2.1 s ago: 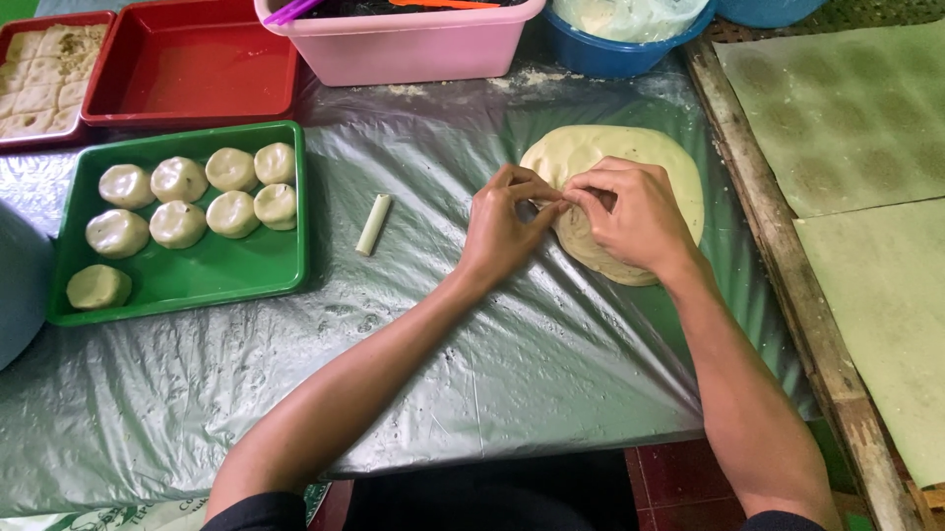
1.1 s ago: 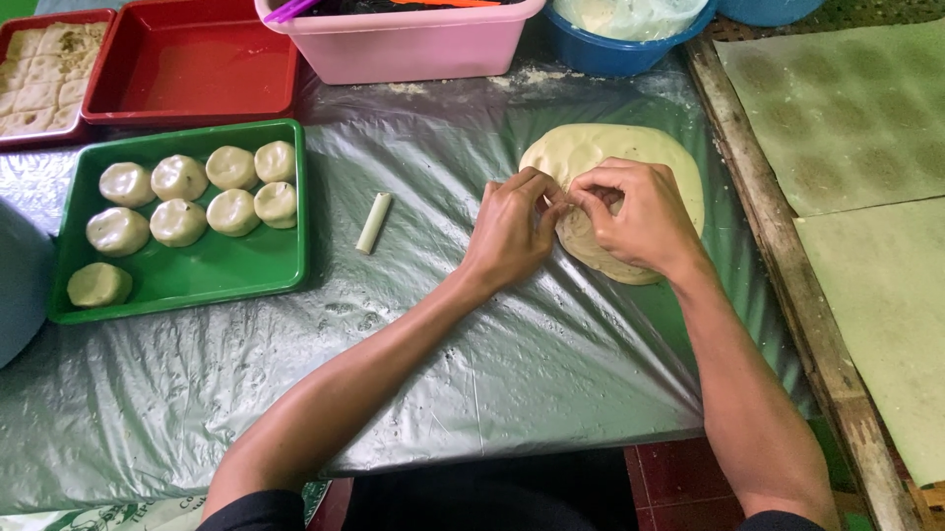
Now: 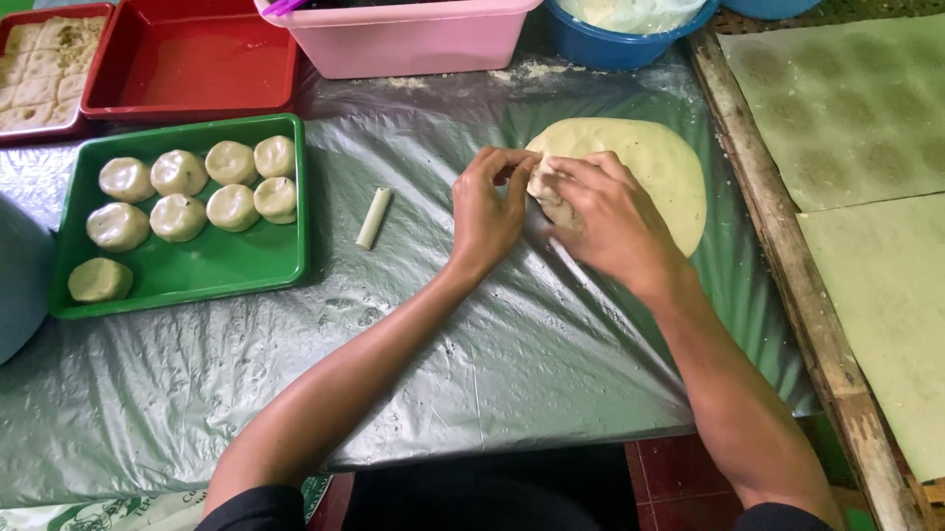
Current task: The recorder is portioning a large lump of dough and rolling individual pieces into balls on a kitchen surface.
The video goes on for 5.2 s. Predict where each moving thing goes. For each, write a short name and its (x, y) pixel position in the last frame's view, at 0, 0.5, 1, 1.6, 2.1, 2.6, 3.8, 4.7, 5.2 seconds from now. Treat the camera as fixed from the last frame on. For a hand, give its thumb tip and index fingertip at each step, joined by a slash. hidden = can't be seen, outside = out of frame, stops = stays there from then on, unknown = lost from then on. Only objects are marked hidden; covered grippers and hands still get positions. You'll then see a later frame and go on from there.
small dough ball: hidden hidden hidden hidden hidden hidden hidden (585, 171) (606, 206)
left hand: (529, 165)/(536, 164) (534, 171)/(533, 170) (532, 174)/(534, 171) (535, 197)/(533, 172) (548, 210)/(544, 174) (540, 217)/(545, 161) (531, 222)/(528, 151) (543, 227)/(537, 161) (543, 228)/(543, 164)
right hand: (539, 226)/(543, 181) (549, 197)/(554, 183) (550, 187)/(552, 178) (564, 176)/(546, 167) (565, 213)/(553, 163) (570, 180)/(558, 163) (564, 186)/(553, 156) (606, 178)/(574, 166) (608, 211)/(580, 189)

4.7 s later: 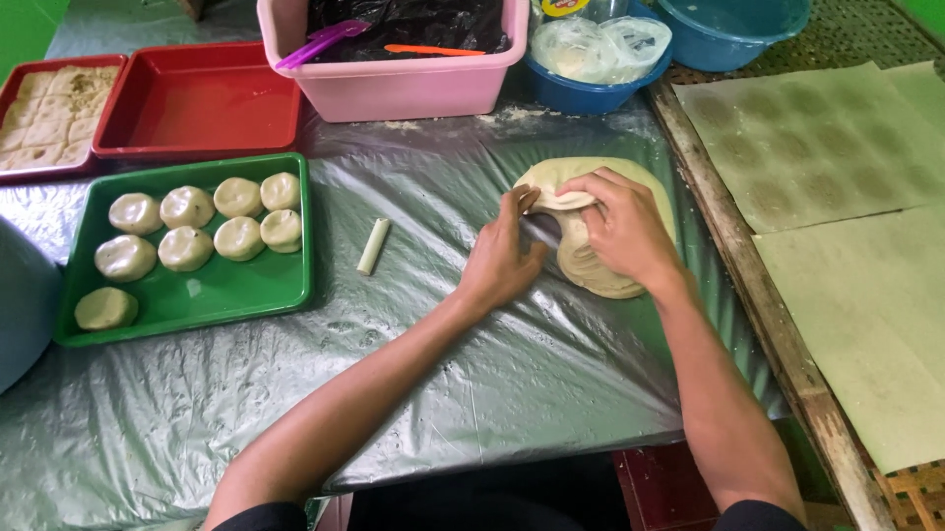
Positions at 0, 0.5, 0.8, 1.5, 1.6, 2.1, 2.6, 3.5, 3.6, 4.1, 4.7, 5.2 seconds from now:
small dough ball: (570, 199) (590, 229) (583, 237) (583, 211) (602, 194) (496, 204) (495, 219) (512, 235) (522, 234) (613, 241) (449, 234) (486, 257)
left hand: (533, 250)/(526, 191) (533, 251)/(531, 194) (534, 252)/(531, 196) (529, 244)/(527, 195) (526, 236)/(526, 191) (549, 197)/(535, 171) (489, 169)/(512, 219) (504, 187)/(536, 205) (493, 164)/(538, 195) (518, 174)/(573, 217) (421, 158)/(510, 169) (503, 221)/(504, 241)
right hand: (589, 205)/(560, 195) (592, 234)/(566, 215) (576, 251)/(567, 223) (571, 212)/(561, 200) (585, 195)/(572, 177) (504, 260)/(493, 219) (516, 243)/(530, 173) (526, 228)/(528, 200) (509, 256)/(512, 203) (585, 203)/(578, 239) (412, 277)/(423, 192) (550, 224)/(556, 196)

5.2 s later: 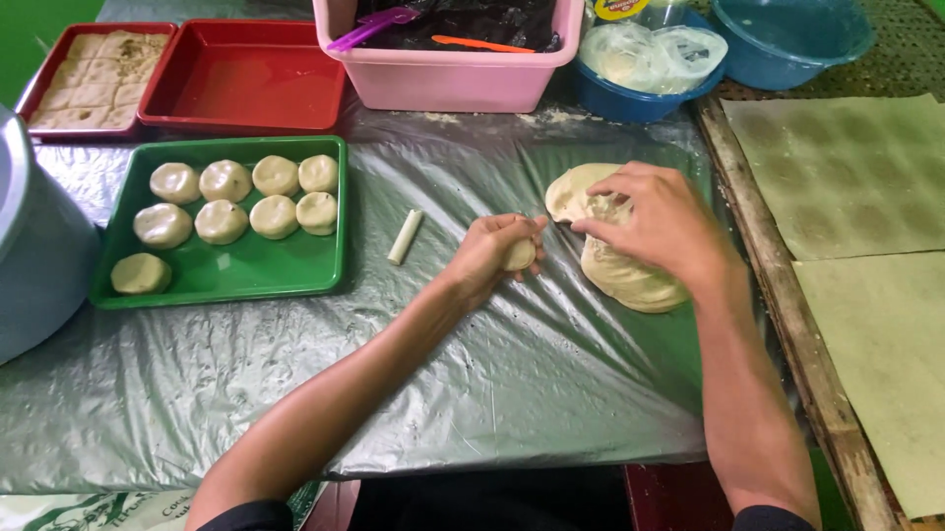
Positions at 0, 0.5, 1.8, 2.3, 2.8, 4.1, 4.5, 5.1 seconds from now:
small dough ball: (518, 254) (525, 254) (503, 230) (493, 225) (507, 243) (451, 254) (454, 251) (523, 253)
left hand: (538, 219)/(537, 239) (548, 227)/(543, 242) (536, 213)/(537, 207) (534, 196)/(508, 246) (485, 173)/(561, 202) (404, 210)/(425, 158) (409, 210)/(422, 123) (556, 324)/(531, 175)
right hand: (587, 226)/(594, 198) (600, 219)/(597, 210) (560, 213)/(551, 152) (526, 203)/(530, 178) (498, 236)/(501, 196) (435, 273)/(434, 186) (470, 214)/(454, 160) (559, 180)/(514, 131)

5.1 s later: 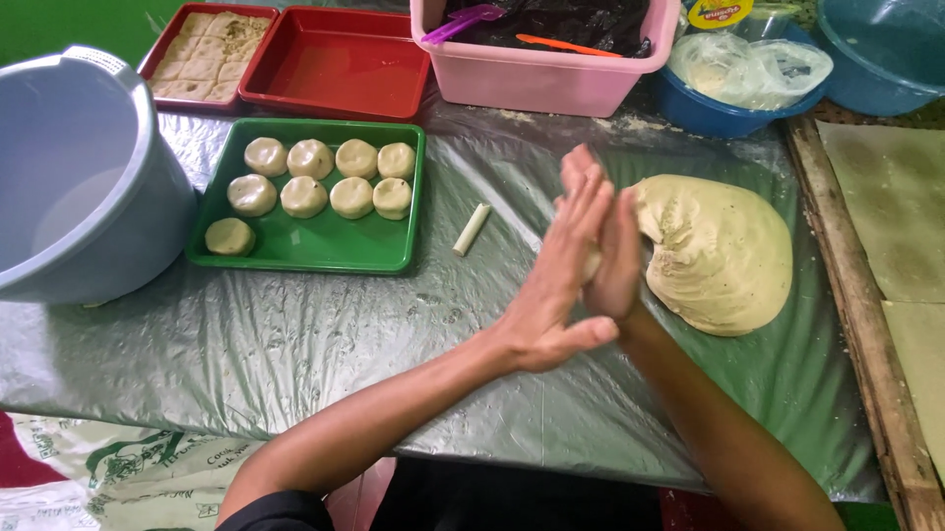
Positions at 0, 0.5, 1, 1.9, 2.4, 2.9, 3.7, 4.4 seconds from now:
small dough ball: (588, 261) (569, 256) (517, 241) (570, 249) (545, 218) (546, 218) (555, 242) (569, 241)
left hand: (619, 335)/(607, 184) (615, 292)/(562, 172) (486, 184)/(453, 129) (597, 253)/(572, 247) (563, 194)/(564, 227) (574, 219)/(536, 175) (572, 231)/(533, 176) (571, 230)/(534, 185)
right hand: (633, 192)/(589, 140) (610, 197)/(579, 140) (581, 236)/(519, 177) (637, 212)/(589, 141) (530, 262)/(537, 170) (542, 244)/(554, 170) (527, 260)/(526, 199) (535, 246)/(533, 227)

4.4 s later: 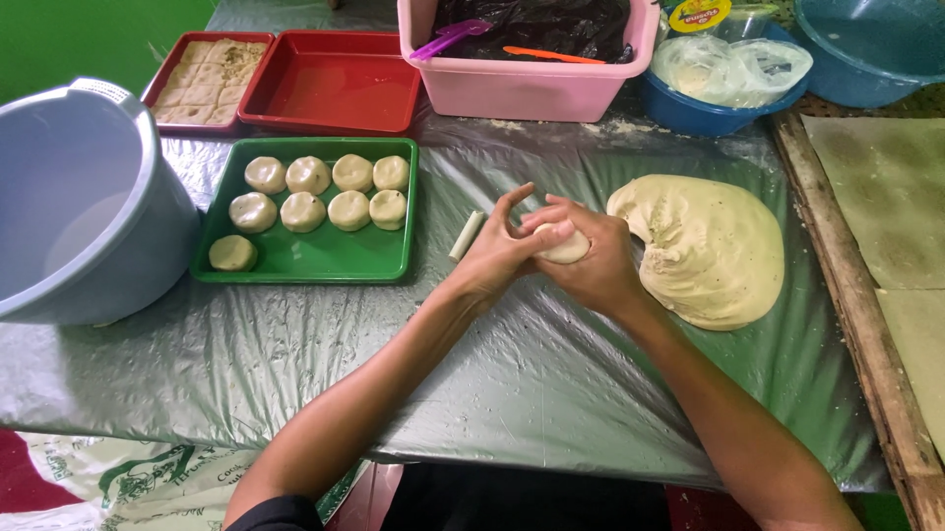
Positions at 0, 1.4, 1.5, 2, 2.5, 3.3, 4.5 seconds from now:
small dough ball: (561, 240) (549, 237) (545, 238) (542, 224) (523, 225) (531, 240) (534, 220)
left hand: (562, 230)/(526, 187) (548, 213)/(523, 182) (551, 212)/(518, 175) (554, 212)/(529, 175) (574, 248)/(558, 213) (566, 264)/(556, 242) (561, 215)/(533, 185)
right hand: (528, 247)/(524, 228) (519, 253)/(533, 214) (509, 259)/(526, 200) (513, 255)/(526, 195) (520, 248)/(517, 206) (518, 243)/(507, 225) (524, 238)/(537, 198)

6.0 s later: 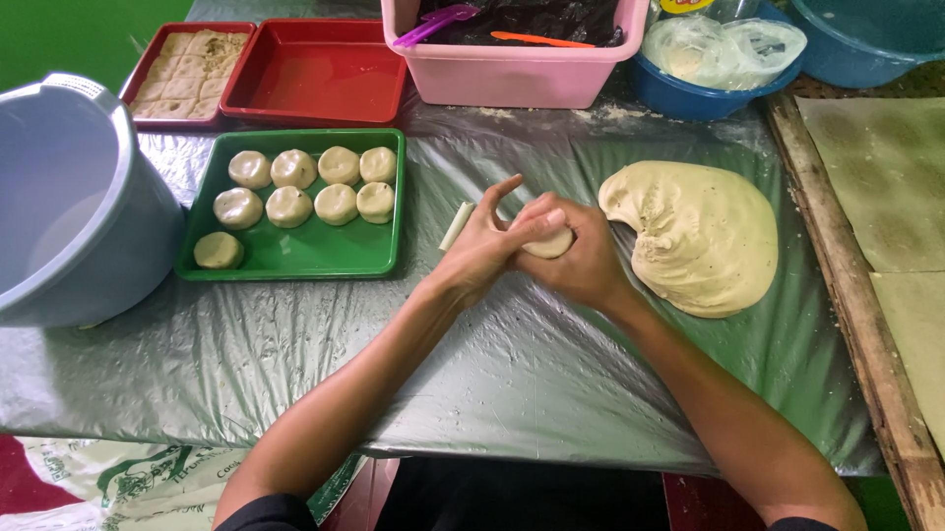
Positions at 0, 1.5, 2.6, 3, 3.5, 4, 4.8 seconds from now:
small dough ball: (546, 237) (524, 219) (514, 227) (512, 231) (509, 232) (514, 229) (525, 222)
left hand: (550, 221)/(517, 179) (524, 185)/(520, 177) (553, 254)/(538, 231) (557, 261)/(543, 240) (553, 256)/(539, 239) (553, 253)/(534, 234) (550, 222)/(517, 169)
right hand: (510, 246)/(511, 230) (497, 259)/(511, 178) (504, 239)/(492, 200) (505, 241)/(491, 217) (500, 244)/(485, 217) (520, 234)/(498, 210) (506, 250)/(505, 191)

